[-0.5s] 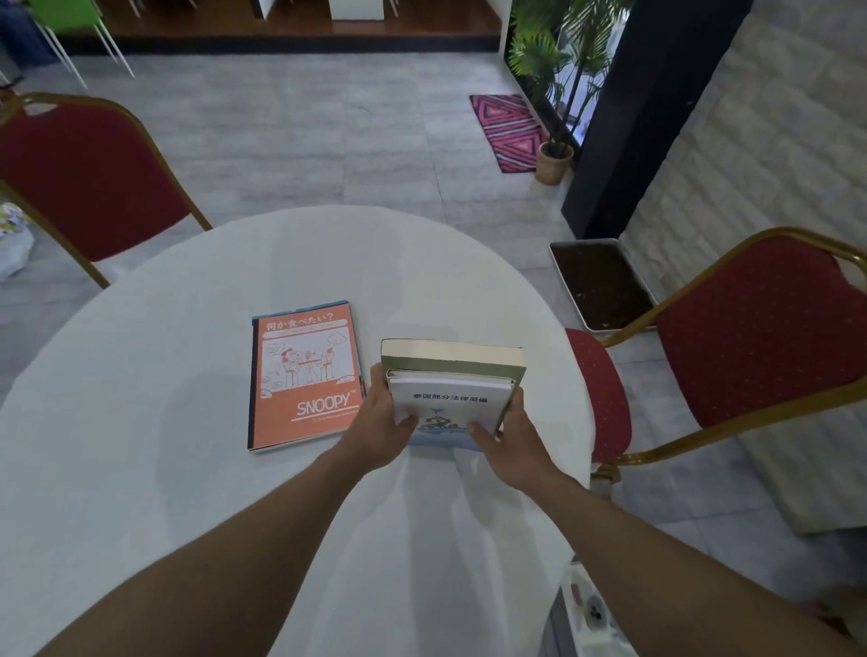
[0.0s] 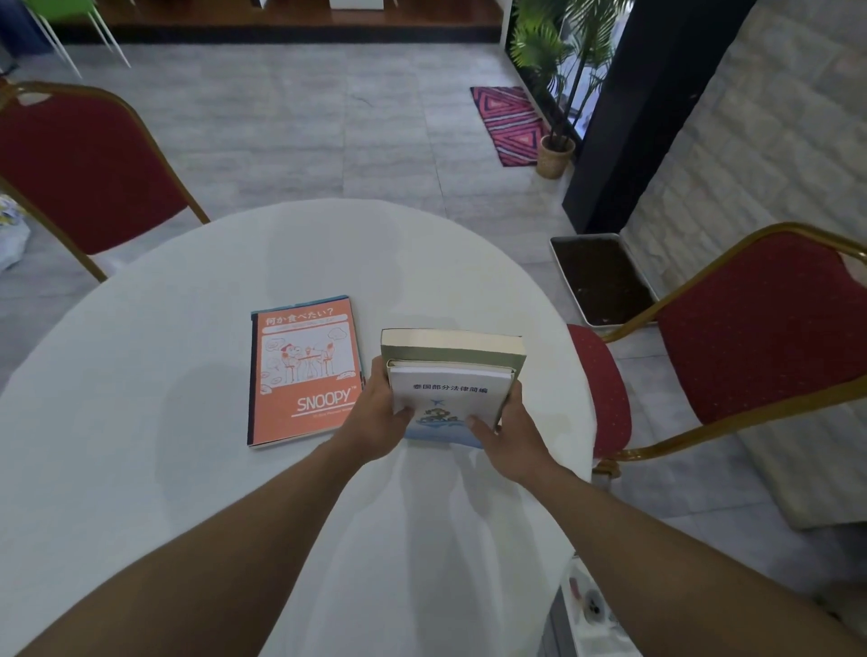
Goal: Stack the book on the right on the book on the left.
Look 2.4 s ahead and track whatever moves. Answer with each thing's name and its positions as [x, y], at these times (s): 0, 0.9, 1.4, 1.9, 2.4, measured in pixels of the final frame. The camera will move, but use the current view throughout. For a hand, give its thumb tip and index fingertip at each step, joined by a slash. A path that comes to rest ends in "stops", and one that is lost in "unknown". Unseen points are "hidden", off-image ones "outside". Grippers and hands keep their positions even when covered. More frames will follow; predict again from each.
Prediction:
stack of books with a white-and-blue cover on top: [451, 387] [407, 387] [308, 361] stops
left hand: [414, 408]/[410, 358] [371, 393]/[371, 370] [264, 369]/[263, 366] [254, 359]/[245, 353] [264, 354]/[262, 348]
right hand: [470, 416]/[489, 378] [436, 390]/[438, 376] [331, 357]/[337, 356] [328, 338]/[368, 327] [329, 345]/[342, 338]

